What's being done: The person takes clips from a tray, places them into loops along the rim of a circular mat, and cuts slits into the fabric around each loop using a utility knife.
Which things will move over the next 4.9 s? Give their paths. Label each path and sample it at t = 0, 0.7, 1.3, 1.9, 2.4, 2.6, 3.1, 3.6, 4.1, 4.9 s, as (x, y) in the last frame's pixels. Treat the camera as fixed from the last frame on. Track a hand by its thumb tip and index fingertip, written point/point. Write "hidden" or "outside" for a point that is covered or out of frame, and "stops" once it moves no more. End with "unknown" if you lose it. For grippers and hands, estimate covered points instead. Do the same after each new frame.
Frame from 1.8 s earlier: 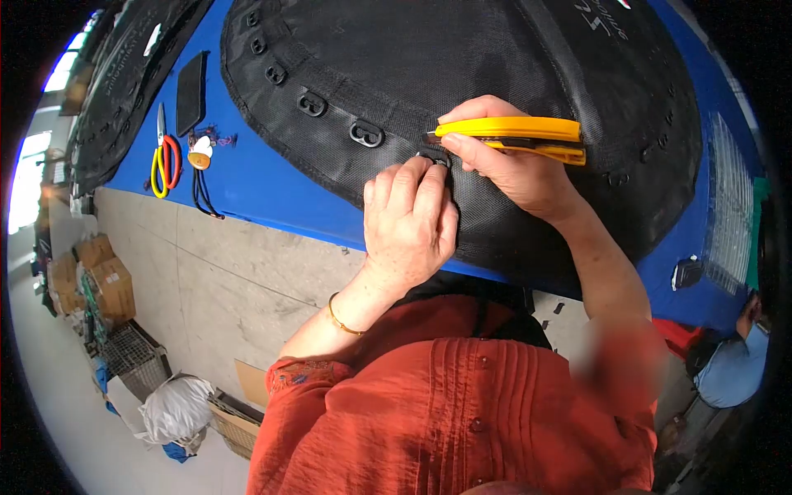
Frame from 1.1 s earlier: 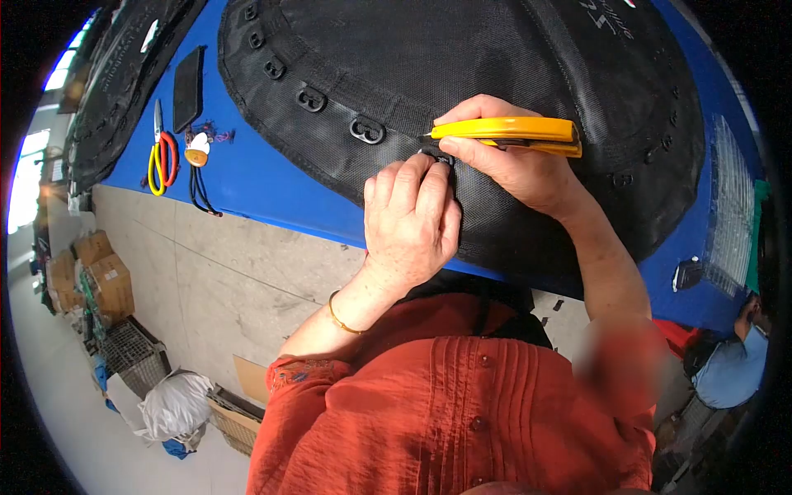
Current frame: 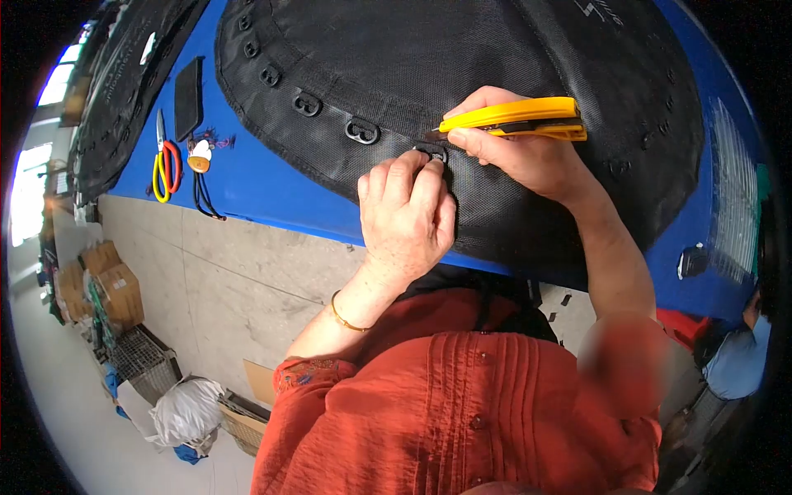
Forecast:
yellow utility knife: (511, 118) (526, 116) (533, 114) (509, 117) (502, 118) (503, 118) (508, 118) (518, 118) (520, 118) (528, 116)
right hand: (462, 150)/(452, 137) (478, 148)/(467, 135) (478, 148)/(469, 135) (458, 145)/(447, 132) (453, 144)/(441, 130) (453, 142)/(443, 128) (459, 146)/(451, 131) (467, 150)/(458, 135) (471, 151)/(460, 136) (481, 153)/(473, 145)

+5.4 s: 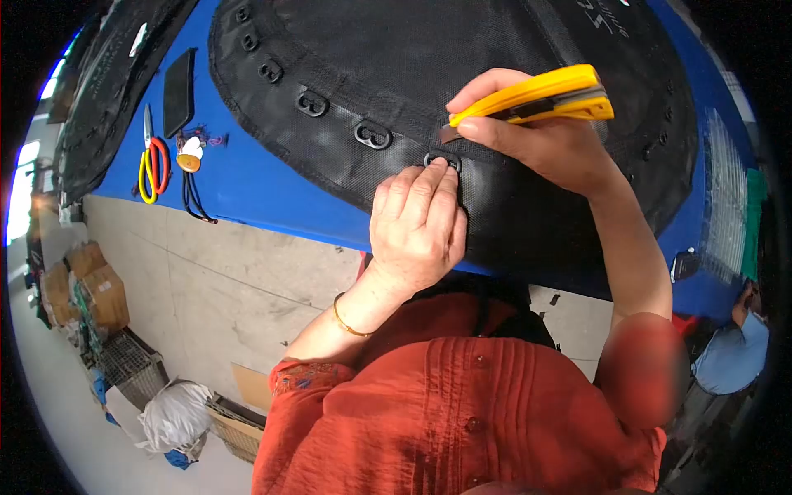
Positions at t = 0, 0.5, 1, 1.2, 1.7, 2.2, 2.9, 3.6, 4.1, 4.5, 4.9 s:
yellow utility knife: (528, 100) (505, 98) (503, 97) (503, 97) (514, 99) (518, 99) (525, 101) (545, 87) (548, 90) (554, 93) (558, 103)
left hand: (454, 205)/(450, 170) (449, 204)/(454, 171) (451, 204)/(452, 169) (451, 203)/(453, 170) (451, 201)/(450, 171) (446, 199)/(454, 171) (450, 198)/(452, 173) (443, 197)/(454, 175) (444, 197)/(455, 179) (448, 203)/(456, 183) (451, 208)/(456, 185)
right hand: (469, 133)/(458, 111) (456, 145)/(443, 129) (454, 145)/(444, 129) (454, 146)/(446, 129) (465, 144)/(455, 127) (473, 149)/(461, 135) (477, 144)/(466, 126) (505, 100)/(486, 97) (506, 97)/(492, 93) (507, 96)/(499, 95) (512, 103)/(505, 101)

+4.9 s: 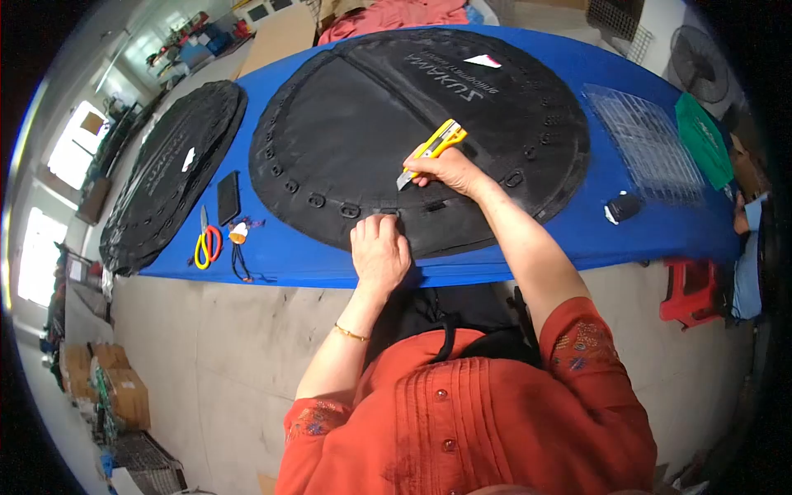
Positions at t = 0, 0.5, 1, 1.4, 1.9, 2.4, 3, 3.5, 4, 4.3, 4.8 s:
yellow utility knife: (433, 151) (437, 149) (439, 150) (438, 149) (444, 143) (442, 146) (448, 143) (447, 148) (443, 150) (439, 153) (441, 173)
left hand: (397, 233)/(394, 217) (399, 237)/(394, 217) (399, 238)/(392, 218) (401, 237)/(394, 217) (407, 228)/(396, 220) (567, 378)/(571, 359) (372, 207)/(370, 204) (397, 218)/(384, 207) (393, 224)/(390, 212) (405, 225)/(394, 214) (402, 222)/(396, 215)
right hand: (407, 162)/(408, 165) (410, 158)/(409, 161) (409, 158)/(410, 163) (411, 156)/(412, 160) (418, 150)/(415, 150) (420, 151)/(417, 150) (426, 145)/(418, 144) (423, 151)/(416, 148) (423, 159)/(419, 150) (419, 164)/(415, 154) (418, 191)/(412, 169)

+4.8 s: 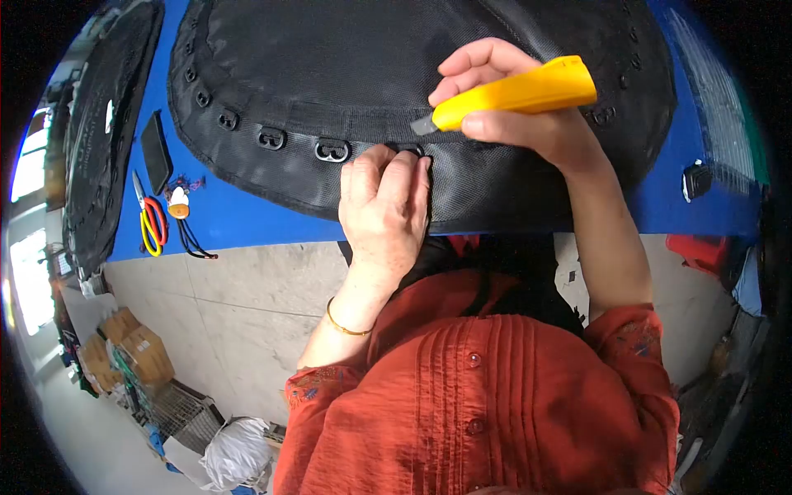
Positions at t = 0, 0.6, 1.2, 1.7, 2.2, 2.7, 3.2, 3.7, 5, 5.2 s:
yellow utility knife: (511, 97) (512, 117) (505, 113) (508, 117) (507, 118) (508, 121) (518, 107) (514, 114) (501, 120) (502, 116)
right hand: (464, 128)/(448, 76) (473, 152)/(455, 112) (471, 149)/(457, 122) (470, 151)/(465, 141) (469, 152)/(463, 143) (469, 153)/(462, 142) (482, 141)/(474, 110) (475, 148)/(466, 126) (448, 147)/(440, 125) (444, 141)/(437, 128)

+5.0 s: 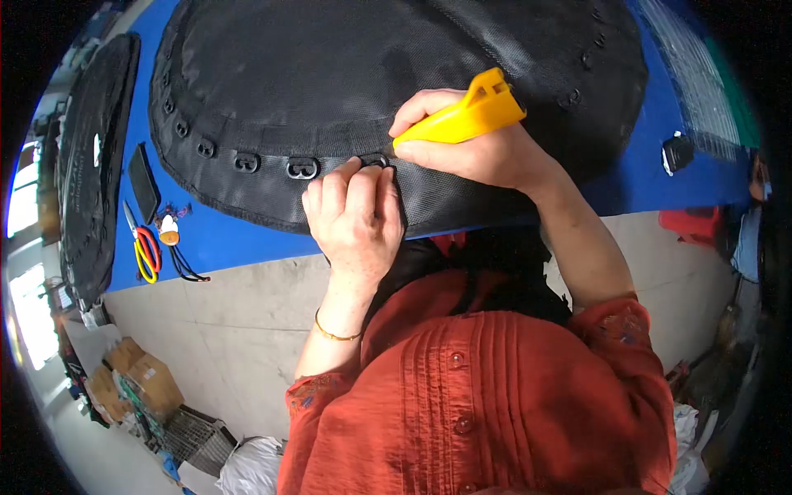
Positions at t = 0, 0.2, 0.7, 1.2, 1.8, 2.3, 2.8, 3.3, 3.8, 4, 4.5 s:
yellow utility knife: (458, 119) (459, 114) (464, 113) (464, 112) (469, 96) (464, 108) (465, 109) stops
right hand: (409, 152)/(398, 132) (404, 147)/(396, 135) (409, 146)/(401, 134) (411, 145)/(402, 136) (418, 126)/(413, 119) (416, 143)/(404, 138) (414, 141)/(405, 136) (416, 145)/(406, 138) (409, 148)/(398, 140) stops

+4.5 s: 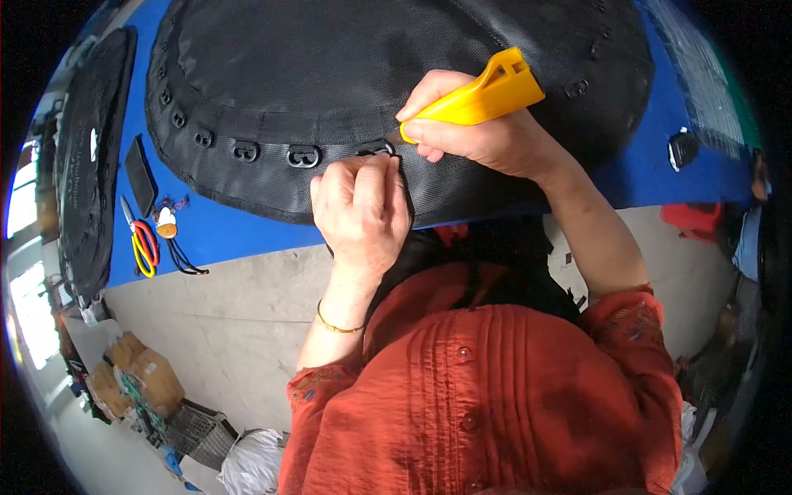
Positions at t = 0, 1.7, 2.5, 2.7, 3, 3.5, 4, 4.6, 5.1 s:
yellow utility knife: (471, 99) (474, 100) (476, 100) (476, 102) (471, 104) (468, 102) (473, 103) (472, 90) (486, 84)
right hand: (413, 133)/(404, 123) (416, 135)/(418, 130) (422, 138)/(415, 135) (423, 135)/(414, 131) (421, 146)/(411, 137) (414, 142)/(402, 131) (419, 139)/(409, 132) (415, 122)/(407, 111) (425, 97)/(421, 74)

